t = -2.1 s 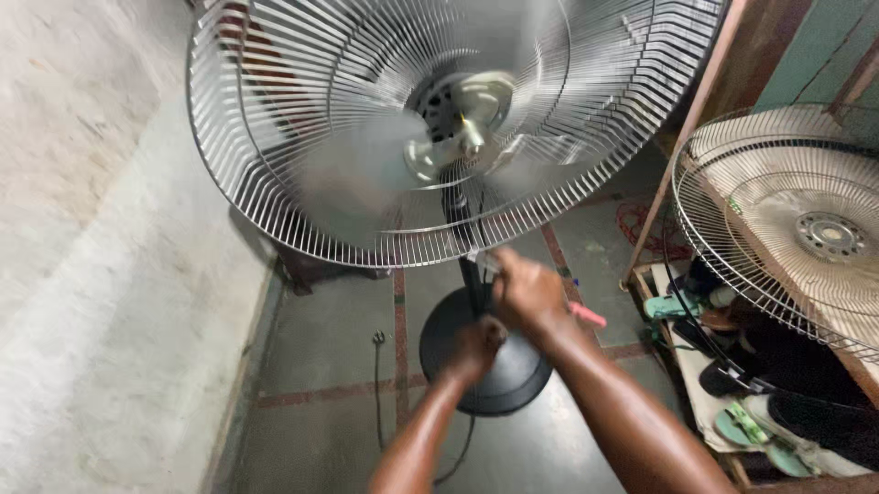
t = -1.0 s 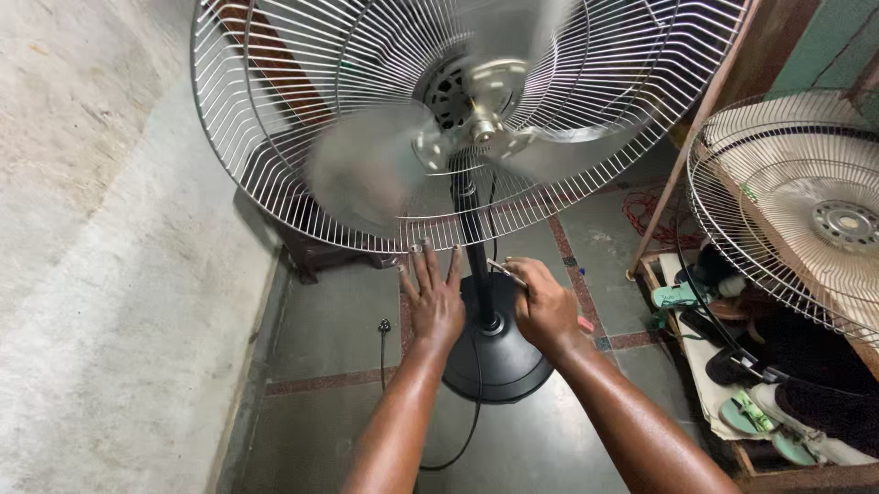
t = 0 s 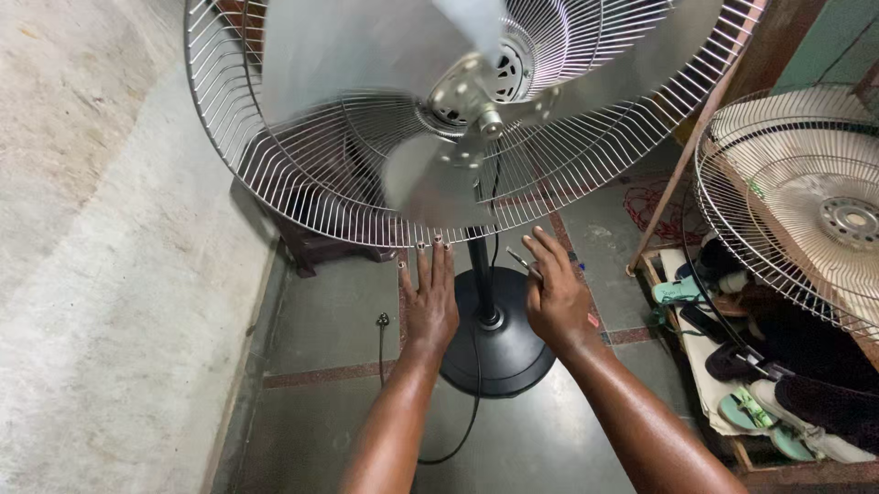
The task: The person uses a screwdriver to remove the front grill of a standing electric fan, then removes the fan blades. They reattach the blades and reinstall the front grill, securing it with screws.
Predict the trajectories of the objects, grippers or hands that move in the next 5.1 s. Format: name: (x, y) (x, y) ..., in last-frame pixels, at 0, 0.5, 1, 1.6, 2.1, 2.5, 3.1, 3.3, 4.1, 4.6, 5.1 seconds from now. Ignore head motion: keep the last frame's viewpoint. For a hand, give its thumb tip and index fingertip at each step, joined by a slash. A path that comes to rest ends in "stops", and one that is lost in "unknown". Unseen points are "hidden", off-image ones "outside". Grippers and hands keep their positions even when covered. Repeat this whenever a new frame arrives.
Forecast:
long screwdriver with pink handle: (552, 287) (569, 258) (579, 210) (651, 221) (741, 101) (854, 20) outside outside outside outside outside
silver three-blade fan propeller: (489, 121) (488, 122) (484, 118) (501, 114) outside outside outside outside outside outside outside
left hand: (442, 291)/(445, 252) (450, 245)/(392, 214) (441, 187)/(395, 152) (464, 157)/(441, 121) (442, 90)/(462, 32) (504, 119)/(468, 19) (514, 93)/(491, 101) (526, 76)/(513, 90) (524, 108)/(528, 115) (527, 84)/(530, 86) (523, 94)/(542, 114)
right hand: (537, 271)/(528, 240) (546, 235)/(561, 204) (558, 203)/(559, 180) (587, 187)/(582, 163) (617, 97)/(612, 68) (734, 27)/(660, 0) outside outside outside outside outside

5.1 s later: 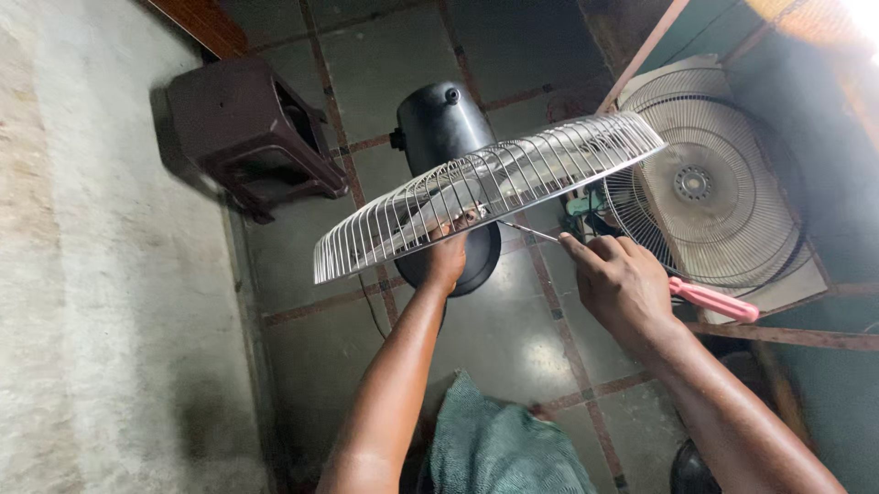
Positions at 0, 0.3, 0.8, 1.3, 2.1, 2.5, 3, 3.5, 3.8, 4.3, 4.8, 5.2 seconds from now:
long screwdriver with pink handle: (632, 270) (636, 266) (637, 257) (646, 253) (652, 250) (651, 235) (648, 219) (655, 221) (654, 215) (655, 225) (651, 207) (649, 191)
right hand: (582, 266)/(563, 236) (581, 263)/(561, 234) (588, 266)/(565, 229) (588, 265)/(564, 225) (585, 258)/(556, 216) (567, 252)/(544, 209) (570, 242)/(549, 205) (573, 243)/(550, 207) (571, 240)/(550, 208) (574, 244)/(561, 217) (577, 235)/(547, 205) (562, 216)/(570, 206)

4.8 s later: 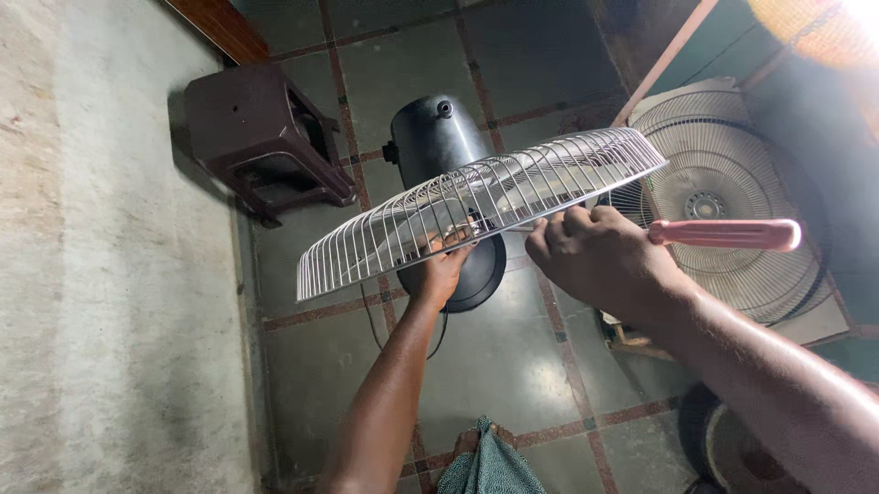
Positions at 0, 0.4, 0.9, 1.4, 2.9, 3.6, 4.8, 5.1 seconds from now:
long screwdriver with pink handle: (646, 233) (645, 216) (632, 204) (639, 196) (639, 190) (627, 207) (540, 229) (544, 223)
left hand: (474, 238)/(472, 226) (474, 237)/(472, 224) (473, 234)/(467, 219) (475, 234)/(466, 222) (477, 234)/(464, 228) (476, 234)/(462, 226) (485, 254)/(487, 245) (486, 241)/(483, 236)
right hand: (570, 257)/(541, 225) (556, 236)/(564, 227) (559, 240)/(549, 227) (553, 229)/(557, 228) (559, 230)/(550, 219) (536, 234)/(526, 197) (513, 258)/(523, 248) (524, 266)/(532, 248)

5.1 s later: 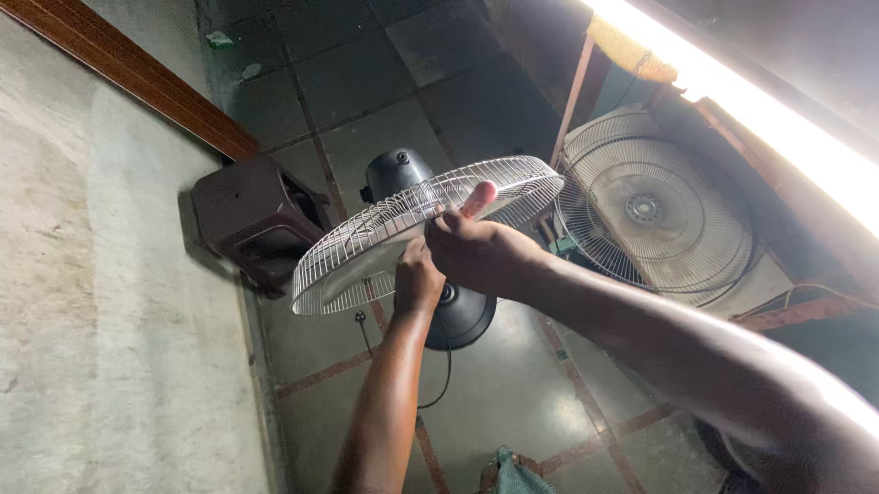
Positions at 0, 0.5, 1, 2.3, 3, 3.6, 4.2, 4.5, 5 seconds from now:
long screwdriver with pink handle: (467, 213) (459, 225) (457, 230) (499, 216) (498, 216) (495, 219) stops
left hand: (442, 249)/(438, 244) (438, 248)/(438, 231) (440, 271)/(411, 257) (433, 254)/(431, 243) stops
right hand: (459, 251)/(461, 235) (499, 220)/(488, 210) (490, 212)/(492, 208) (543, 212)/(525, 206) (549, 202)/(524, 186) (552, 206)/(514, 189) (548, 214)/(516, 188) (544, 211)/(519, 186) (529, 218)/(522, 192)

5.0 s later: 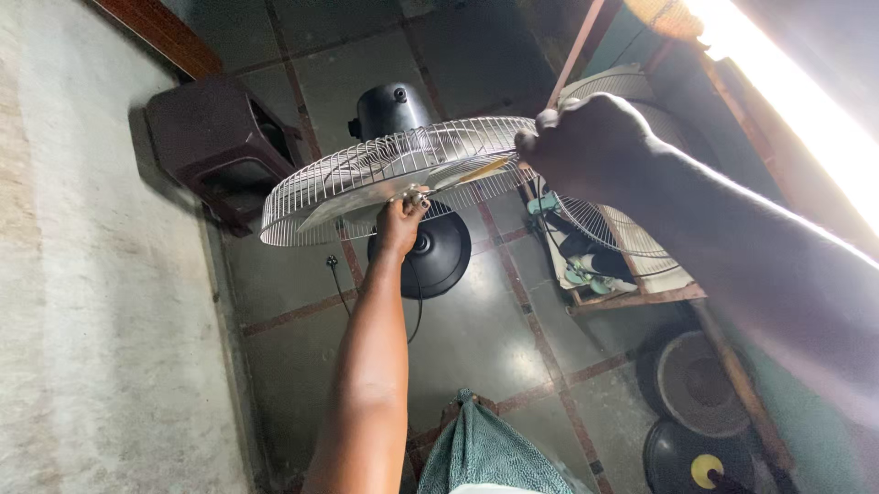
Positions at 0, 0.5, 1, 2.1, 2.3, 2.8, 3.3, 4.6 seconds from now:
long screwdriver with pink handle: (497, 165) (500, 176) (540, 215) (478, 100) (432, 132) (432, 109) (427, 110) (453, 104)
silver three-blade fan propeller: (413, 195) (412, 193) (415, 191) (435, 210) (434, 210) (427, 209) stops
left hand: (427, 203)/(422, 191) (424, 203)/(421, 190) (422, 205)/(417, 194) (394, 237)/(393, 193) (389, 237)/(393, 191) (399, 250)/(360, 207) (423, 322)/(405, 285) (410, 258)/(364, 240)
right hand: (537, 161)/(531, 134) (542, 179)/(542, 159) (588, 243)/(603, 226) (531, 181)/(543, 153) (511, 169)/(507, 162) (493, 177)/(498, 164) (485, 180)/(493, 165) (499, 173)/(505, 157)

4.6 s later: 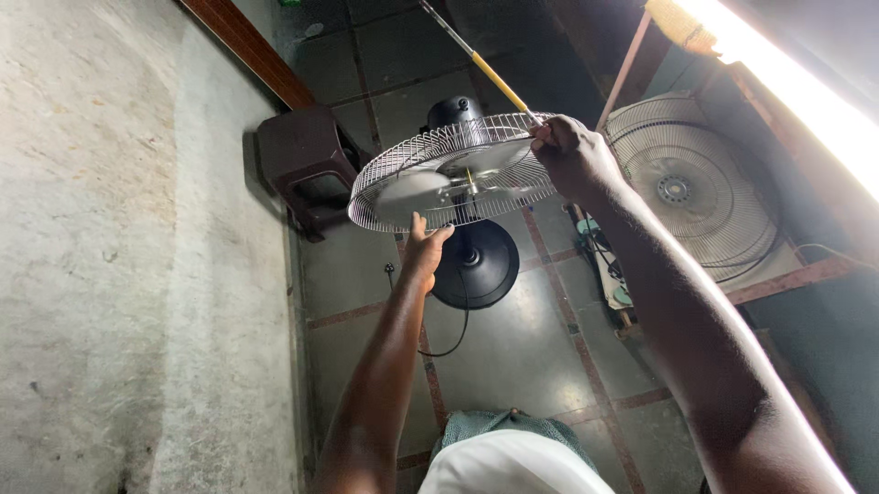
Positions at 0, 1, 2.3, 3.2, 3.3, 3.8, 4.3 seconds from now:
long screwdriver with pink handle: (500, 84) (503, 81) (510, 76) (528, 97) stops
left hand: (451, 229)/(412, 216) (465, 216)/(426, 176) (517, 294)/(508, 263) (452, 235)/(424, 217) (449, 230)/(418, 213) (453, 235)/(417, 211) (454, 235)/(420, 198)

